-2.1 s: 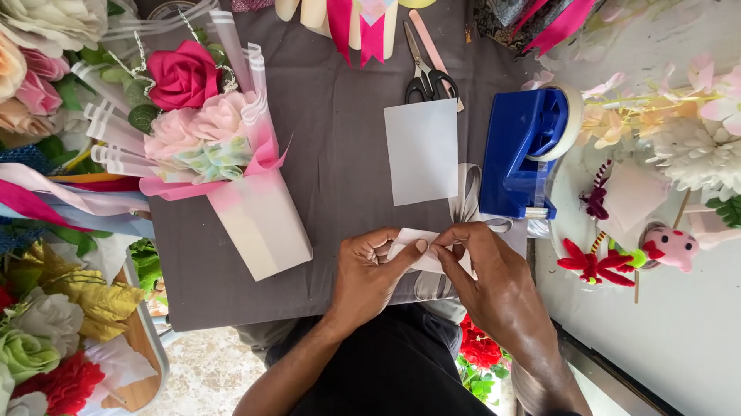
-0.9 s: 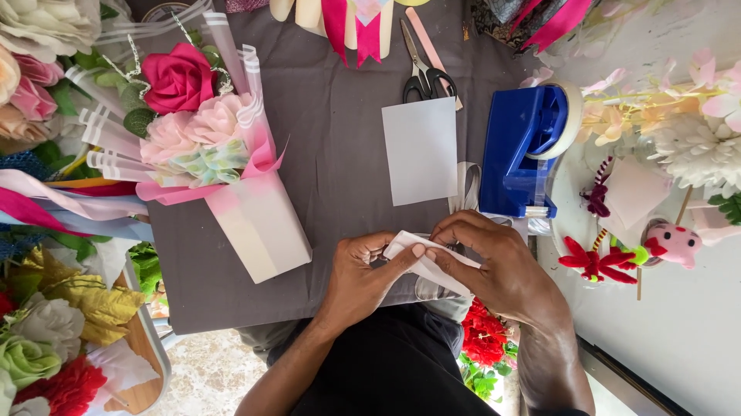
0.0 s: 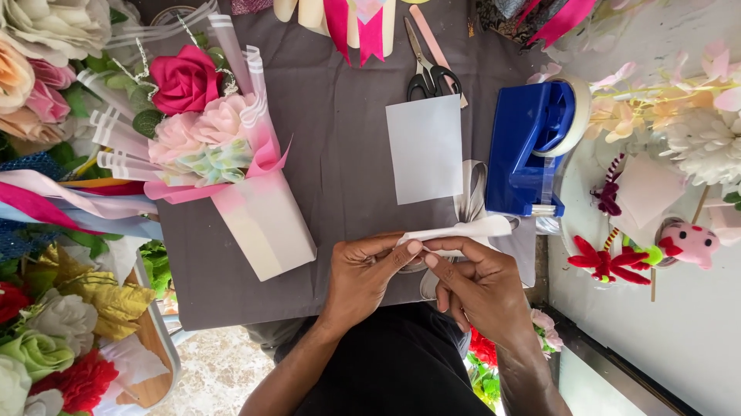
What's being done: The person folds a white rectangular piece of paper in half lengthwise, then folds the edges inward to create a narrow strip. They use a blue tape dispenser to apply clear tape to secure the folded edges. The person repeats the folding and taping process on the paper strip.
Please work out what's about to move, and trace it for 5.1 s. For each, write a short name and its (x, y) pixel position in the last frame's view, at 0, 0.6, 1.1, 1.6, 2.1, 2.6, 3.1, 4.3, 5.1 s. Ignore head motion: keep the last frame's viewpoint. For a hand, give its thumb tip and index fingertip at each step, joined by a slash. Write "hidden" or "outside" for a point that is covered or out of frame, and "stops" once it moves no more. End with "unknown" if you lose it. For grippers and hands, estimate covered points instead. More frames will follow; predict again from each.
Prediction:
right hand: (428, 260)/(418, 251) (438, 247)/(435, 251) (547, 206)/(557, 195) (553, 201)/(554, 199) (557, 198)/(552, 198) (555, 218)/(554, 211) (556, 223)/(562, 218) (524, 272)/(540, 264) (437, 244)/(453, 242)

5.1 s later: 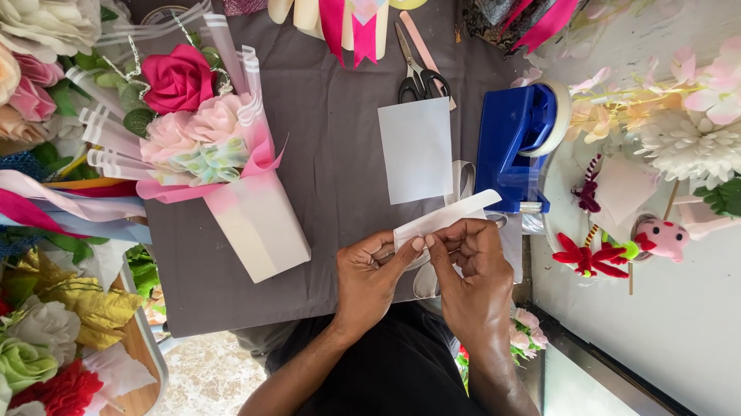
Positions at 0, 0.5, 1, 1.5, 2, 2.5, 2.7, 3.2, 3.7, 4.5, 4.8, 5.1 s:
white paper sheet: (445, 218) (445, 217) (442, 221) (428, 249) (420, 246) (417, 245) (416, 237) (402, 229) (401, 233) (399, 238) stops
left hand: (421, 243)/(422, 232) (421, 244)/(423, 234) (417, 245)/(419, 236) (410, 250)/(411, 236) (420, 239)/(416, 234) (409, 228)/(405, 216) (412, 232)/(407, 220) (396, 223)/(393, 215) (398, 219)/(391, 202) (388, 214)/(389, 207) stops
right hand: (431, 240)/(446, 237) (427, 236)/(450, 234) (423, 238)/(456, 245) (432, 255)/(436, 222) (433, 244)/(432, 220) (422, 237)/(425, 211) (419, 234)/(426, 206) (411, 223)/(413, 214) (399, 221)/(403, 222) (397, 228)/(399, 228) stops

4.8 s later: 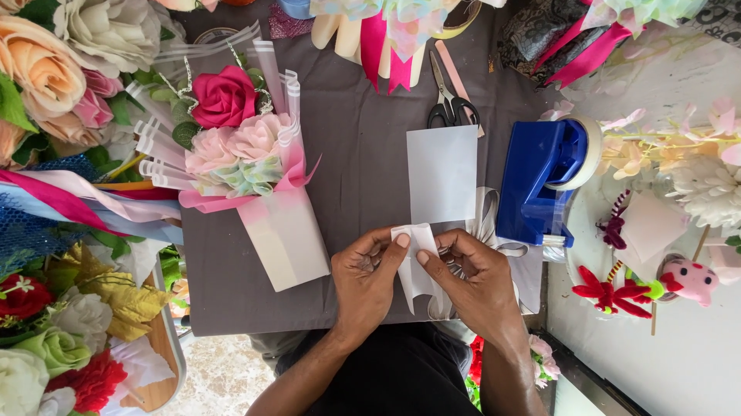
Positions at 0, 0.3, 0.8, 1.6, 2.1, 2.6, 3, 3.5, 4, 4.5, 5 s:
white paper sheet: (417, 261) (417, 263) (415, 267) (357, 166) stops
white paper sheet: (442, 174) (442, 174) (442, 174) (443, 171) (424, 205) (433, 239) (444, 278) (436, 277) (440, 289) (428, 284) (432, 282)
left hand: (407, 235)/(409, 230) (411, 236)/(409, 232) (408, 236)/(412, 241) (404, 263)/(389, 239) (435, 270)/(410, 204) (425, 245)/(438, 233) (443, 254)/(448, 244) (425, 250)/(428, 249) (433, 251)/(435, 256) (427, 258)/(429, 253) (430, 257)/(435, 258)
right hand: (417, 255)/(421, 252) (421, 255)/(426, 253) (420, 253)/(419, 257) (437, 180)/(483, 154) (440, 254)/(442, 244) (425, 264)/(438, 240) (443, 247)/(457, 230) (438, 247)/(441, 235) (443, 253)/(434, 239) (444, 261)/(442, 230) (439, 255)/(435, 243)

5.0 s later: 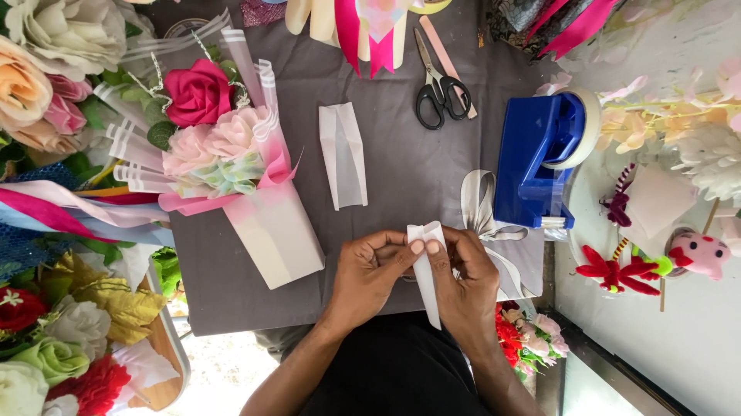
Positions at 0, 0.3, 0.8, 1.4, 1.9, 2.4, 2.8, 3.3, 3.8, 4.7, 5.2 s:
white paper sheet: (426, 272) (427, 273) (434, 267) (442, 265) (439, 274) (440, 275) (431, 277) (421, 278) stops
left hand: (421, 246)/(427, 247) (417, 243)/(418, 238) (418, 237)/(412, 235) (420, 231)/(417, 225) (407, 240)/(408, 231) (415, 245)/(414, 233) (413, 246)/(411, 236) (413, 249)/(409, 238) (410, 240)/(405, 230) (421, 244)/(411, 227) (423, 242)/(414, 222)
right hand: (431, 244)/(427, 232) (413, 259)/(419, 241) (415, 263)/(425, 251) (486, 245)/(434, 220) (487, 246)/(433, 229) (479, 244)/(435, 223) (449, 253)/(437, 216) (429, 249)/(421, 269) (438, 246)/(440, 271) (440, 233)/(437, 235) (441, 233)/(435, 236)

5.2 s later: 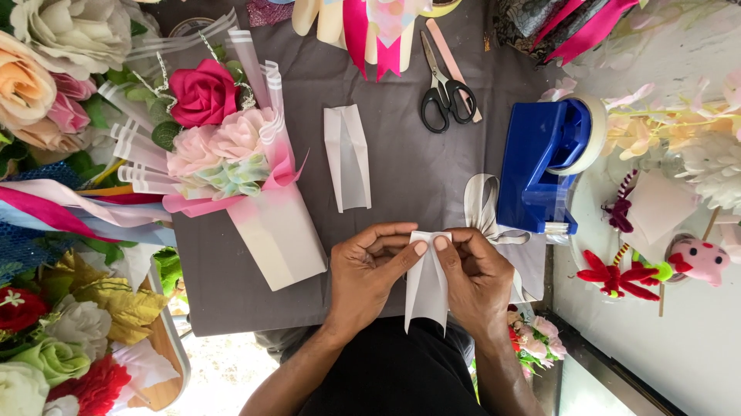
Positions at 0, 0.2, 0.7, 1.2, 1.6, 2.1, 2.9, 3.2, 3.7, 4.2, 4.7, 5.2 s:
left hand: (428, 246)/(418, 225) (430, 247)/(417, 219) (431, 248)/(428, 240) (430, 253)/(425, 249) (430, 249)/(426, 250) (433, 247)/(428, 251) (427, 250)/(427, 252) (431, 249)/(427, 248) (430, 249)/(426, 249) (414, 238)/(416, 237) (420, 242)/(423, 239) (429, 239)/(426, 235)
right hand: (445, 237)/(439, 240) (446, 236)/(438, 241) (447, 240)/(439, 245) (445, 244)/(438, 244) (444, 246)/(439, 245) (443, 246)/(437, 246) (435, 253)/(440, 248) (442, 246)/(437, 246) (436, 254)/(432, 253) (429, 269)/(429, 258) (445, 246)/(442, 241) (441, 250)/(434, 230)

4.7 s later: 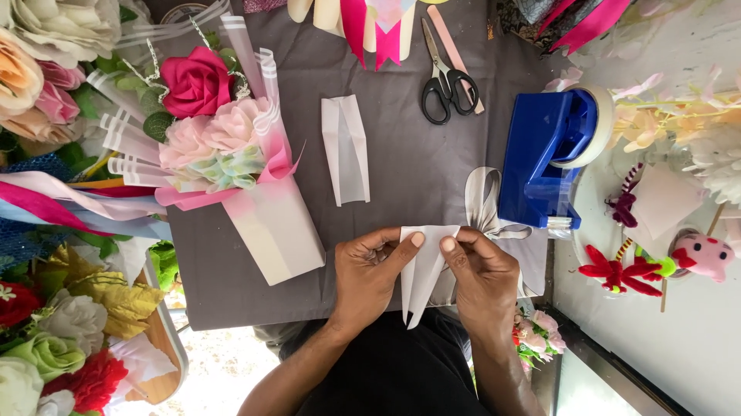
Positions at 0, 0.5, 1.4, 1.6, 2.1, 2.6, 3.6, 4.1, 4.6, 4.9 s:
white paper sheet: (423, 269) (422, 270) (423, 279) (425, 281) (424, 277) (424, 280) (418, 284) (419, 279) stops
right hand: (444, 241)/(442, 235) (440, 244)/(433, 225) (439, 244)/(441, 256) (439, 245)/(441, 254) (440, 242)/(440, 254) (438, 243)/(441, 256) (433, 251)/(438, 253) stops

